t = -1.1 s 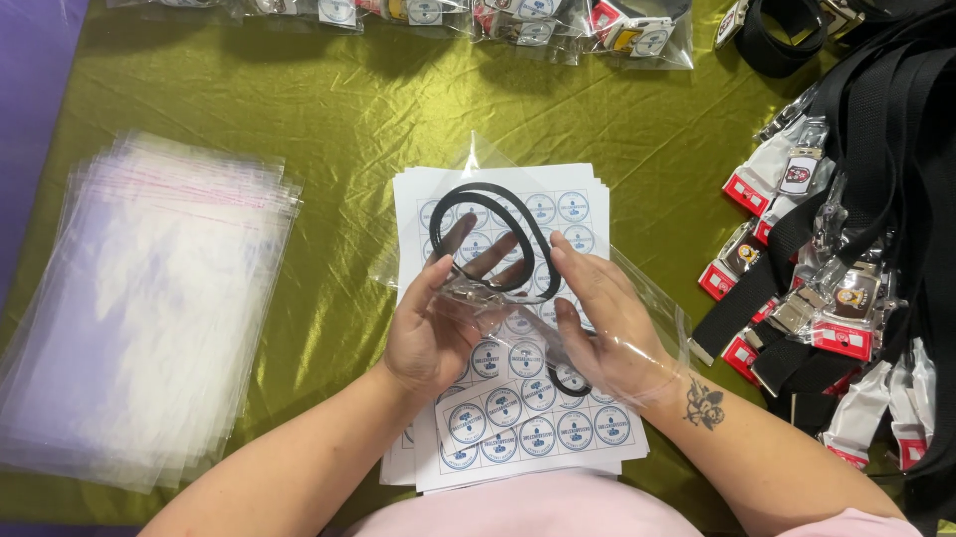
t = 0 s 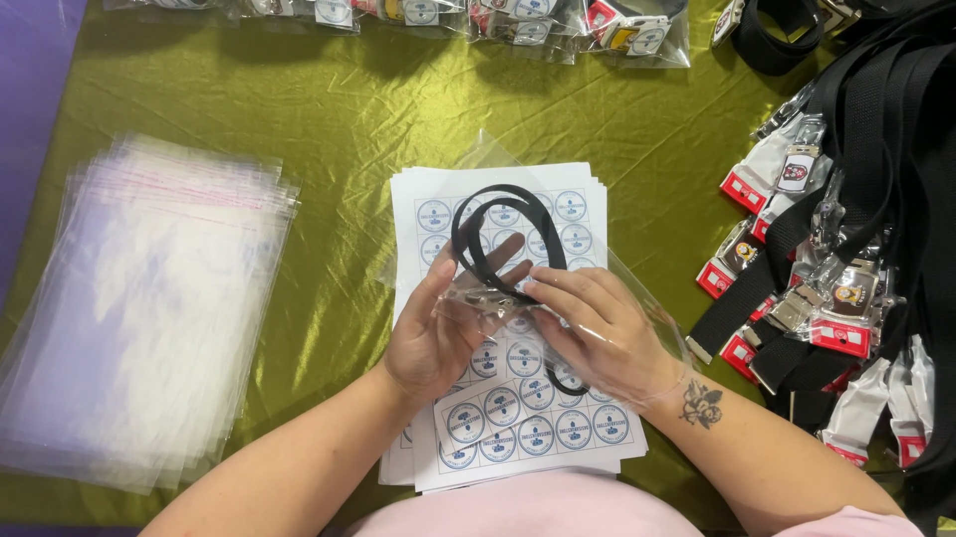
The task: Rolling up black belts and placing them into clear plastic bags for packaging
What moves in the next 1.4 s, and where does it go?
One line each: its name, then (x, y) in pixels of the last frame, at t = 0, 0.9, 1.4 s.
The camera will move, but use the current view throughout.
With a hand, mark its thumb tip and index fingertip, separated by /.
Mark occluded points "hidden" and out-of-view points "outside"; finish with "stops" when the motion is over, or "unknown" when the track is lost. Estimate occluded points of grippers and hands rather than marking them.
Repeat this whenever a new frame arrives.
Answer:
clear plastic bag: (535, 276) (548, 281) (559, 290)
left hand: (447, 265)/(479, 224) (504, 302)/(496, 232) (520, 310)/(502, 237)
right hand: (526, 310)/(518, 286) (532, 312)/(529, 295) (541, 303)/(541, 287)

